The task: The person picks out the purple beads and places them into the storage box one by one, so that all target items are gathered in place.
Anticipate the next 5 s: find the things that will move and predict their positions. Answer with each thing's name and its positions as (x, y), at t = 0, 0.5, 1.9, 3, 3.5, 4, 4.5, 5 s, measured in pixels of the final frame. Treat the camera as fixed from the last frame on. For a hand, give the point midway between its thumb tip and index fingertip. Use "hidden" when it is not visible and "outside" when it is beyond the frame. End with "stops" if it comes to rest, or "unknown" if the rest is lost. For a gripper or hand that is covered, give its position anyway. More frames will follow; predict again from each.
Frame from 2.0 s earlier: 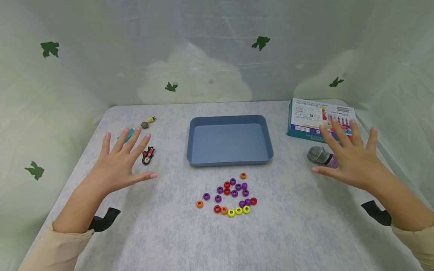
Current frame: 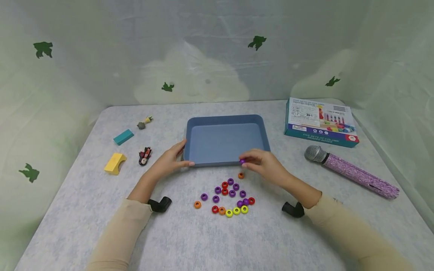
purple bead: (242, 162) (239, 144) (244, 143) stops
purple bead: (231, 181) (231, 181) (230, 182) (242, 153) stops
purple bead: (236, 187) (236, 187) (236, 187) (236, 187) (236, 187) (236, 187) (237, 189) (241, 149)
right hand: (234, 163) (231, 144) (223, 180) (235, 153) (233, 154) (230, 187) (229, 189) (234, 149)

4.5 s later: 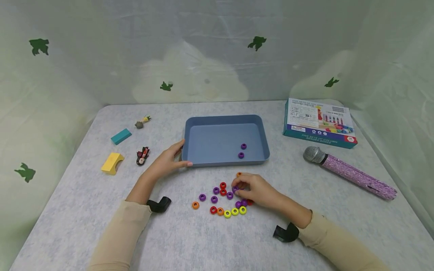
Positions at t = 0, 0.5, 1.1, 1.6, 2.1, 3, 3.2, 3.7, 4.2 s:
purple bead: (235, 190) (240, 150) (238, 150) stops
purple bead: (241, 194) (241, 194) (241, 194) (241, 194) (241, 194) (237, 141) (236, 143) stops
right hand: (228, 189) (233, 150) (231, 149) (230, 162) (233, 193) (230, 143) (229, 142) (229, 143) (225, 163)

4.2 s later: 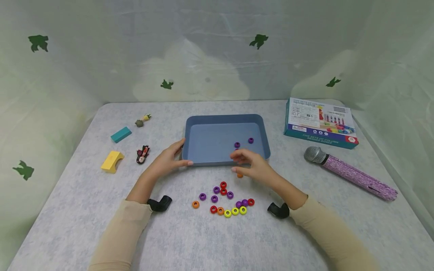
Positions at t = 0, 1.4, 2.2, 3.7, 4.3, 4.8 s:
purple bead: (230, 195) (241, 141) (241, 148) stops
purple bead: (245, 202) (245, 202) (245, 202) (244, 166) (242, 141) (246, 143)
right hand: (225, 163) (233, 142) (231, 145) (237, 166) (233, 140) (232, 141)

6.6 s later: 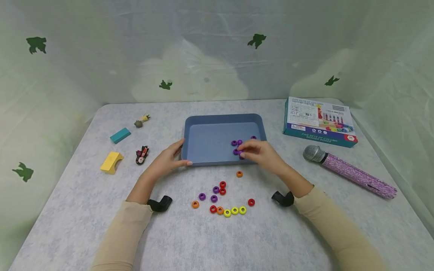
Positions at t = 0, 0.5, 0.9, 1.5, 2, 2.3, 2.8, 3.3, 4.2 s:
purple bead: (241, 153) (238, 139) (238, 141) (238, 141) (238, 141) (238, 141) (237, 138) (236, 136) (243, 123)
purple bead: (216, 190) (216, 190) (216, 190) (216, 190) (216, 189) (216, 180) (234, 142) (236, 147) (237, 148)
right hand: (233, 153) (230, 137) (228, 138) (210, 180) (208, 192) (209, 181) (227, 142) (229, 146) (207, 191)

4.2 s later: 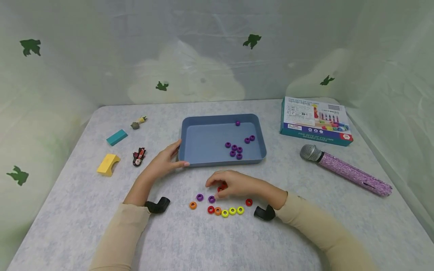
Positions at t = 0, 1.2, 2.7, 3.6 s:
purple bead: (212, 199) (230, 140) (235, 143) hidden
purple bead: (199, 197) (199, 197) (199, 197) (220, 143)
right hand: (204, 192) (223, 142) (192, 195) (212, 145)

